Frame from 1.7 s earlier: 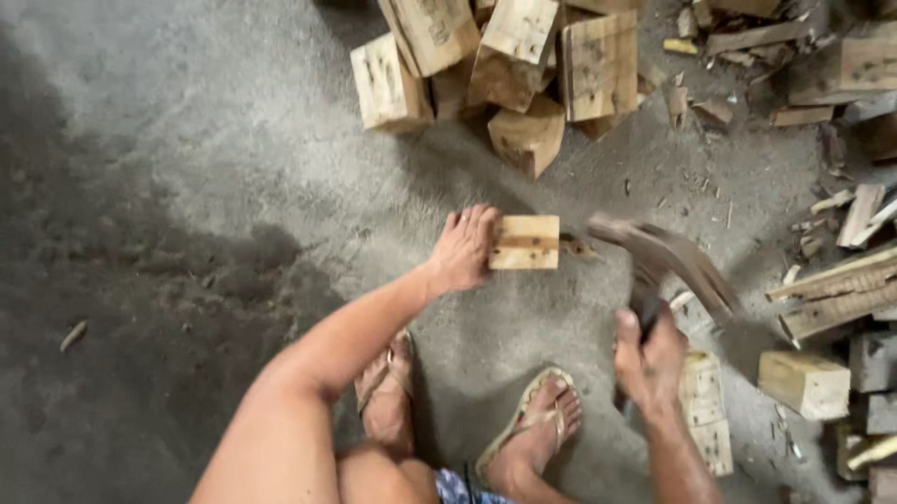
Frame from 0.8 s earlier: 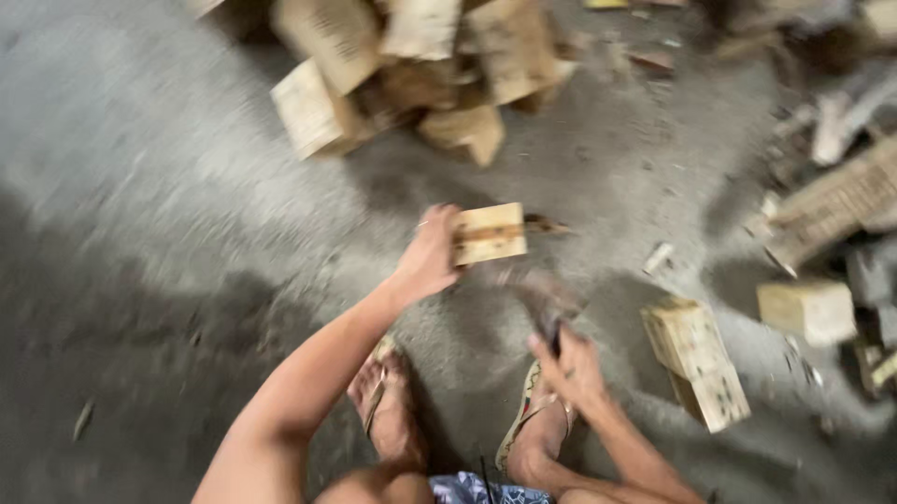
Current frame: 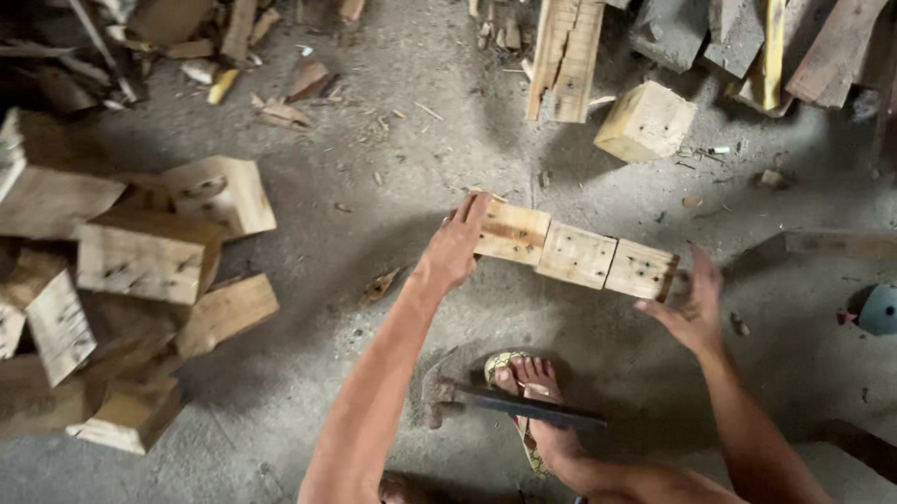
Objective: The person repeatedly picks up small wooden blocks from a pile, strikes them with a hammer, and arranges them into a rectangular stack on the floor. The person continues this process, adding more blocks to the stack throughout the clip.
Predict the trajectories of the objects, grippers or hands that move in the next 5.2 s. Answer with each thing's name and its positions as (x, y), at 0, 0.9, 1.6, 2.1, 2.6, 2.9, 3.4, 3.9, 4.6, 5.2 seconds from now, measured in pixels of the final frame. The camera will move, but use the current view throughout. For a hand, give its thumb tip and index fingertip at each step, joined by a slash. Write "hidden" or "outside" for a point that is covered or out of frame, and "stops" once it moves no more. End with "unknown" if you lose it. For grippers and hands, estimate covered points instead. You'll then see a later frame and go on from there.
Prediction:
wooden block with reddish-brown stripe: (510, 232) (504, 256) (441, 281) (368, 291) (327, 273) (307, 282) (276, 385) (255, 384) (269, 379) (270, 374)
pale wooden block with nail holes: (577, 255) (573, 267) (519, 283) (445, 283) (406, 263) (375, 252) (326, 336) (303, 343) stops
tan wooden block with dark nail stains: (641, 270) (638, 278) (592, 284) (516, 271) (485, 249) (443, 217) (384, 277) (357, 275) (372, 278) (366, 285)
left hand: (466, 257)/(483, 197) (488, 299)/(479, 205) (482, 319)/(484, 255) (412, 325)/(398, 261) (381, 305)/(359, 238) (376, 297)/(331, 239) (344, 376)/(279, 341) (324, 379)/(257, 335) (331, 367)/(266, 331) (330, 363)/(268, 329)
right hand: (634, 302)/(689, 244) (612, 317)/(647, 245) (556, 327)/(578, 263) (520, 300)/(533, 240) (494, 275)/(512, 212) (458, 233)/(458, 161) (430, 274)/(394, 224) (397, 273)/(373, 221) (423, 268)/(384, 220) (407, 284)/(373, 226)

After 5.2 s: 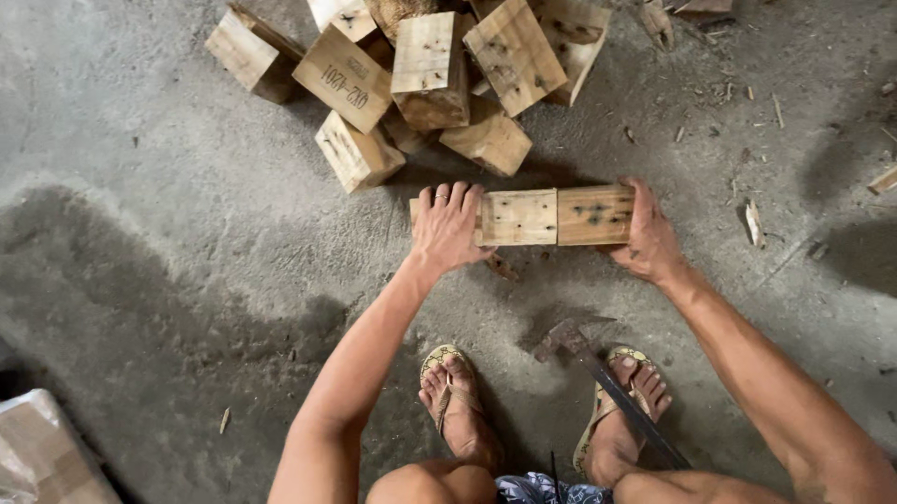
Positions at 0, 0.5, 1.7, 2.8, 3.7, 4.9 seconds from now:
wooden block with reddish-brown stripe: (446, 220) (446, 219) (456, 215) (452, 216) (447, 212) (516, 242)
pale wooden block with nail holes: (519, 217) (517, 217) (528, 208) (525, 213) (520, 209) (609, 244)
tan wooden block with dark nail stains: (596, 214) (594, 215) (599, 208) (599, 212) (596, 211) (743, 257)
left hand: (490, 250)/(475, 186) (490, 250)/(475, 186) (469, 249)/(464, 178) (483, 254)/(483, 182) (483, 249)/(478, 176) (573, 240)/(571, 217)
right hand: (599, 242)/(625, 174) (599, 244)/(626, 174) (563, 251)/(571, 178) (569, 249)/(572, 183) (557, 240)/(554, 173) (702, 234)/(702, 226)

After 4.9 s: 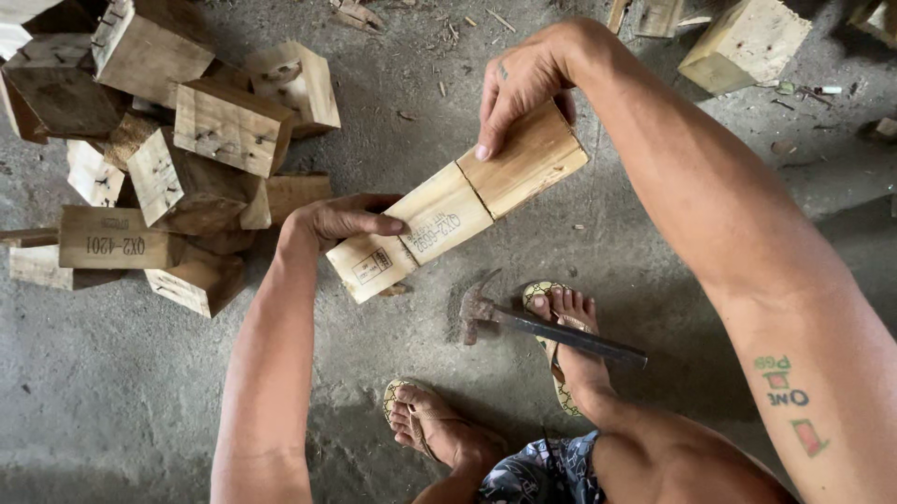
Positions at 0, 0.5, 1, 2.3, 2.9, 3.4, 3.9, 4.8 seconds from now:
claw hammer with dark handle: (544, 330) (544, 330) (544, 330) (544, 330) (514, 317) (519, 318) (532, 321) (524, 202)
wooden block with reddish-brown stripe: (371, 260) (369, 243) (384, 195) (597, 142) stops
pale wooden block with nail holes: (439, 213) (441, 205) (469, 185) (671, 183) stops
tan wooden block with dark nail stains: (523, 158) (531, 173) (557, 175) hidden (735, 218) stops
wooden block with rows of nails: (231, 127) (231, 127) (231, 127) (231, 127) (287, 123) (387, 179) (428, 206) (442, 201)
left hand: (405, 230)/(416, 205) (412, 237)/(405, 177) (434, 242)/(423, 156) (402, 110)/(403, 55) (237, 139)/(254, 108) (397, 185)/(351, 155) (434, 248)/(387, 193) (452, 241)/(404, 198)
right hand: (483, 161)/(497, 149) (509, 187)/(495, 146) (549, 223)/(534, 162) (563, 296)/(560, 245) (540, 316)/(531, 288) (550, 326)/(528, 289) (547, 322)/(548, 295) (556, 219)/(563, 221)

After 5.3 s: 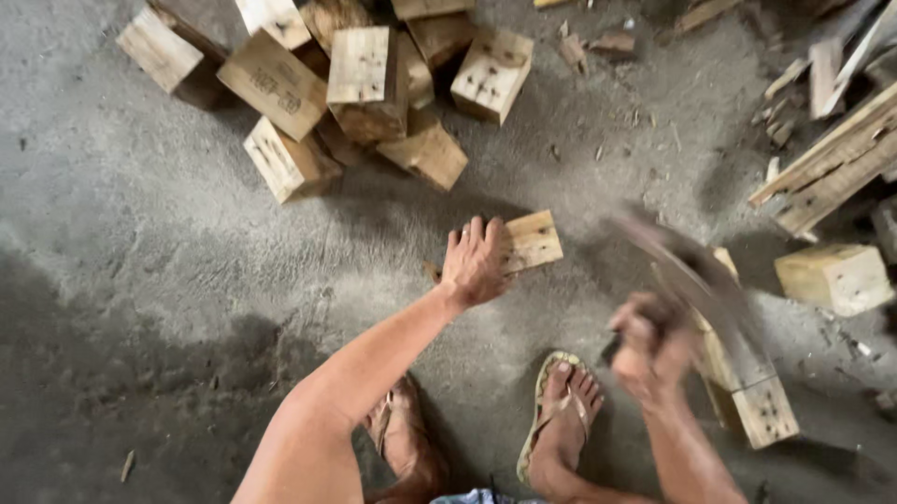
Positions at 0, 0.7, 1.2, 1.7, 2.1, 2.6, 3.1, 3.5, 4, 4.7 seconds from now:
claw hammer with dark handle: (673, 301) (596, 283) (645, 311) (742, 303) (625, 283) (616, 285) (599, 282) (802, 346) (753, 283) (631, 253)
wooden block with rows of nails: (527, 241) (527, 242) (535, 227) (545, 240) (549, 240) (549, 243) (548, 244) (538, 231) stops
left hand: (502, 281)/(495, 219) (509, 280)/(497, 220) (548, 302)/(500, 239) (521, 267)/(521, 196) (529, 263)/(523, 196) (527, 261)/(520, 194) (529, 264)/(521, 196) (527, 266)/(501, 203) stops
right hand: (635, 316)/(634, 305) (580, 288)/(602, 297) (628, 312)/(626, 322) (711, 318)/(699, 314) (609, 275)/(623, 283) (591, 283)/(616, 294) (578, 283)/(600, 282) (674, 294)/(678, 297) (686, 294)/(681, 292) (615, 261)/(639, 268)

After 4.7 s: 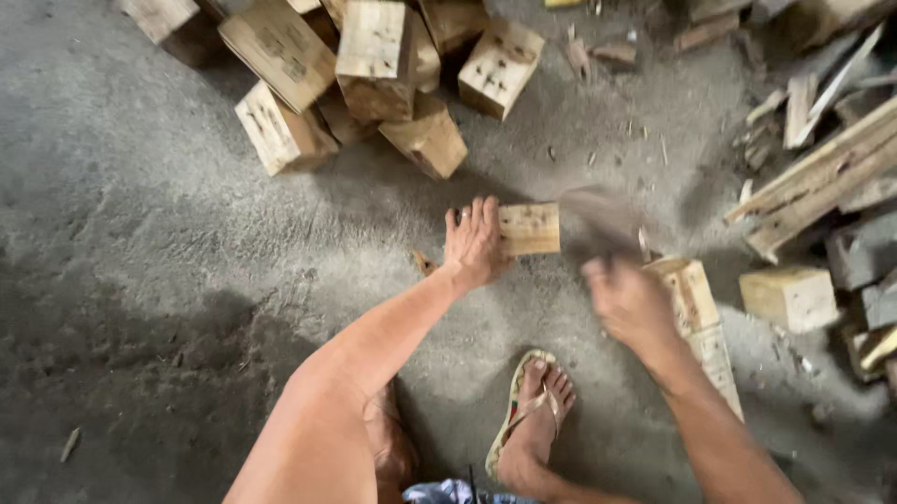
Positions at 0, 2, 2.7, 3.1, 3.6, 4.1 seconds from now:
claw hammer with dark handle: (614, 259) (583, 299) (549, 348) (518, 388) (535, 403) (535, 403)
wooden block with rows of nails: (526, 228) (533, 228) (522, 230) (551, 246) (635, 246) (625, 256)
left hand: (507, 262)/(491, 199) (491, 258)/(498, 192) (488, 255)/(502, 192) (516, 255)/(557, 214) (594, 232)/(654, 218) (587, 238)/(648, 227)
right hand: (596, 266)/(619, 274) (574, 309)/(580, 302) (526, 358)/(526, 361) (494, 396)/(519, 379) (568, 374)/(595, 358) (529, 389)/(548, 367)

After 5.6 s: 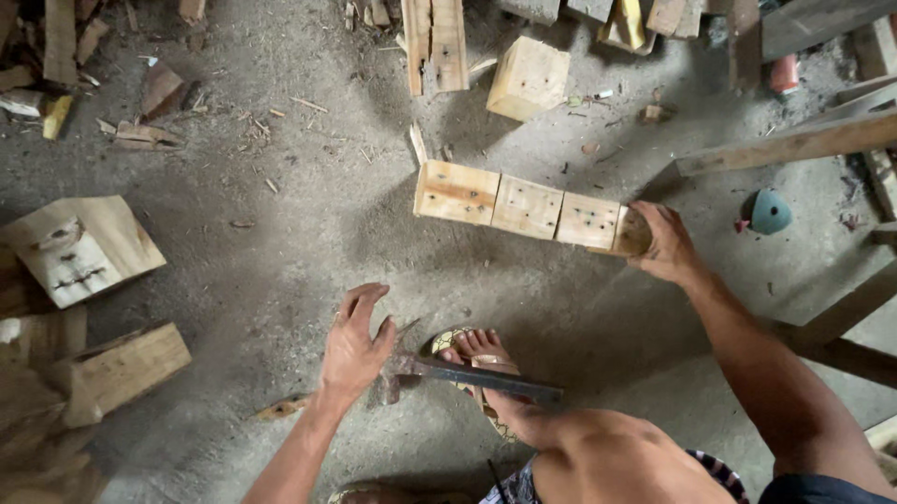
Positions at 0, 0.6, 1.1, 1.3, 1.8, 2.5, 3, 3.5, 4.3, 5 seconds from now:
claw hammer with dark handle: (467, 375) (467, 375) (467, 375) (467, 375) (467, 375) (444, 356) (447, 346) (448, 351) stops
tan wooden block with dark nail stains: (589, 221) (587, 221) (583, 223) (578, 220) (607, 224) (610, 216) (613, 210) (613, 210) hidden hidden
wooden block with rows of nails: (634, 232) (629, 229) (621, 225) (616, 222) (645, 263) (632, 262) (620, 261) (620, 261) hidden hidden
tan wooden block with chipped edge: (123, 371) (123, 371) (123, 371) (123, 371) (123, 371) (124, 360) (216, 314) (278, 319) (238, 383) (124, 476)
wooden block with whitish nailed face: outside outside outside outside outside outside (30, 391) (105, 315) (105, 315) (244, 301)
left hand: (390, 322)/(385, 288) (369, 342)/(366, 308) (361, 348)/(358, 314) (358, 346)/(355, 314) (327, 355)/(321, 324) (143, 372)/(130, 298) (229, 324)/(185, 275) (312, 338)/(298, 312) (281, 398)/(214, 374) (192, 461)/(129, 474)
right hand: (629, 259)/(635, 200) (600, 256)/(614, 192) (600, 255)/(613, 190) (601, 253)/(611, 189) (620, 249)/(639, 202) (473, 340)/(460, 286) (467, 350)/(450, 313) (463, 354)/(444, 317) (404, 316)/(387, 274) (261, 261)/(243, 262)

